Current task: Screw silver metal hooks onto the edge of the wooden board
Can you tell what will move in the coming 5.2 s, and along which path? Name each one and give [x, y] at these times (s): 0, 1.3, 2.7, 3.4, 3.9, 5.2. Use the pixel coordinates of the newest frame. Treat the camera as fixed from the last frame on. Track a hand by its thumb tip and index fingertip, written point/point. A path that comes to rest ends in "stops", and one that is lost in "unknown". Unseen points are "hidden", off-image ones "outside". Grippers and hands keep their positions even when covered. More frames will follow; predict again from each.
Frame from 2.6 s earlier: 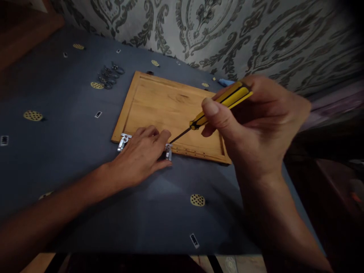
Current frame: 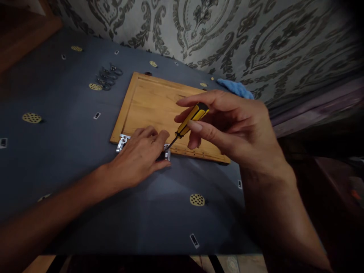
yellow and black screwdriver: [189, 123] [191, 122] [192, 126] [203, 119] [196, 117] [182, 129]
left hand: [166, 160]/[167, 144] [165, 161]/[167, 144] [165, 160]/[166, 143] [166, 160]/[166, 144] [166, 160]/[169, 143] [145, 145]/[141, 120]
right hand: [180, 132]/[179, 110] [172, 123]/[196, 119] [175, 132]/[190, 126] [188, 121]/[207, 116] [181, 117]/[196, 113] [185, 133]/[185, 127]

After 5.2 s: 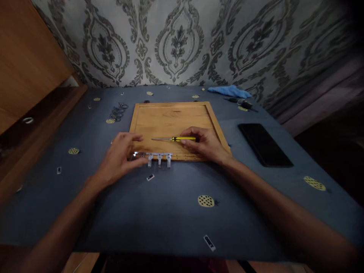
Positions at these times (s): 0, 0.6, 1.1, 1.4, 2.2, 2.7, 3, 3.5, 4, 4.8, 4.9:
yellow and black screwdriver: [177, 139] [179, 140] [179, 141] [179, 141] [179, 140] [179, 140] [179, 140] [201, 132] [188, 140] [181, 143] [180, 143]
left hand: [148, 156]/[143, 139] [162, 170]/[162, 144] [168, 173]/[166, 144] [171, 172]/[173, 145] [173, 170]/[174, 144] [172, 168]/[174, 144] [172, 167]/[174, 144] [171, 168]/[172, 146] [170, 168]/[171, 148] [171, 168]/[170, 151] [170, 168]/[170, 151]
right hand: [179, 142]/[181, 137] [182, 144]/[180, 141] [181, 144]/[181, 141] [182, 145]/[181, 142] [182, 145]/[182, 142] [181, 145]/[182, 142] [181, 145]/[183, 141] [202, 124]/[207, 130] [188, 136]/[191, 136] [178, 147]/[174, 139] [178, 147]/[174, 139]

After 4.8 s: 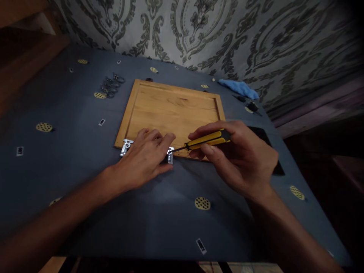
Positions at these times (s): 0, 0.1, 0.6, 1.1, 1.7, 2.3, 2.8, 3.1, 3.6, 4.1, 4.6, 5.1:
yellow and black screwdriver: [201, 142] [200, 142] [195, 142] [191, 132] [191, 136] [191, 139] [192, 137] [199, 143] [213, 138] [207, 141] [203, 142] [198, 139]
right hand: [195, 145]/[193, 134] [195, 146]/[193, 135] [189, 148]/[185, 130] [178, 133]/[191, 136] [187, 138]/[187, 123] [179, 147]/[187, 137] [181, 142]/[191, 135] [192, 141]/[199, 138] [208, 136]/[214, 127] [202, 140]/[211, 135] [196, 143]/[201, 137] [190, 143]/[191, 134]

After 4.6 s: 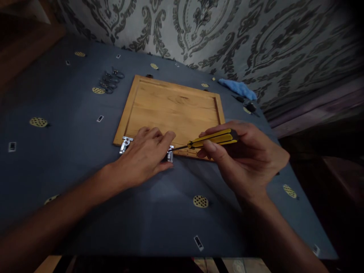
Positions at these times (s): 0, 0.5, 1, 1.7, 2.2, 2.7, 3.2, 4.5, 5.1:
yellow and black screwdriver: [205, 141] [201, 138] [218, 135] [212, 139] [224, 138] [204, 127] [190, 130] [185, 135] [185, 136]
left hand: [169, 162]/[172, 143] [170, 162]/[172, 145] [170, 162]/[172, 145] [169, 161]/[172, 144] [169, 163]/[171, 145] [166, 160]/[168, 132] [168, 165]/[174, 138] [167, 165]/[174, 141] [169, 160]/[172, 137]
right hand: [198, 141]/[204, 136] [193, 142]/[194, 132] [217, 131]/[222, 123] [209, 137]/[213, 128] [220, 133]/[225, 127] [207, 125]/[209, 123] [192, 132]/[194, 127] [184, 146]/[170, 146] [186, 147]/[168, 146]

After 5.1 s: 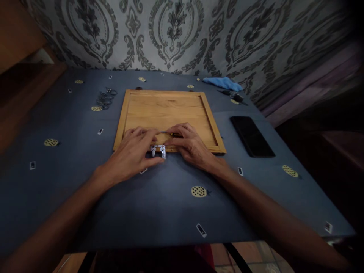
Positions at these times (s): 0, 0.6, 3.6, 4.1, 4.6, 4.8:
silver metal hook: hidden hidden hidden [92, 101] [143, 120] [174, 132]
left hand: [162, 158]/[162, 136] [139, 131]/[142, 126] unknown
right hand: [178, 144]/[162, 146] [177, 143]/[162, 144] [184, 132]/[175, 133] [185, 132]/[175, 131] [176, 149]/[172, 133] [178, 149]/[171, 141]

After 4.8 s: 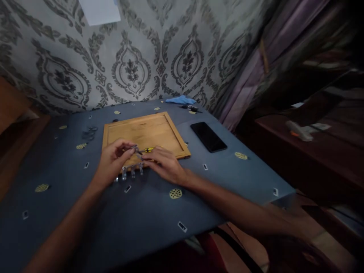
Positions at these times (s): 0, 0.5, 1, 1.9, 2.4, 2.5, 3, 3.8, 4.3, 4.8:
silver metal hook: [138, 153] [145, 158] [148, 166] stops
left hand: [134, 150]/[133, 148] [122, 142]/[122, 137] [139, 165]/[140, 148] [151, 176]/[151, 154] [150, 171]/[151, 154] [150, 172]/[150, 154] [149, 172]/[149, 154] [148, 173]/[145, 150] [149, 172]/[149, 152] [149, 173]/[148, 153]
right hand: [143, 165]/[138, 161] [145, 167]/[147, 169] [146, 172]/[150, 176] [148, 170]/[149, 176] [151, 169]/[151, 176] [155, 167]/[151, 171] [157, 170]/[148, 164] [161, 172]/[147, 168] [159, 172]/[148, 167] [161, 167]/[150, 163]

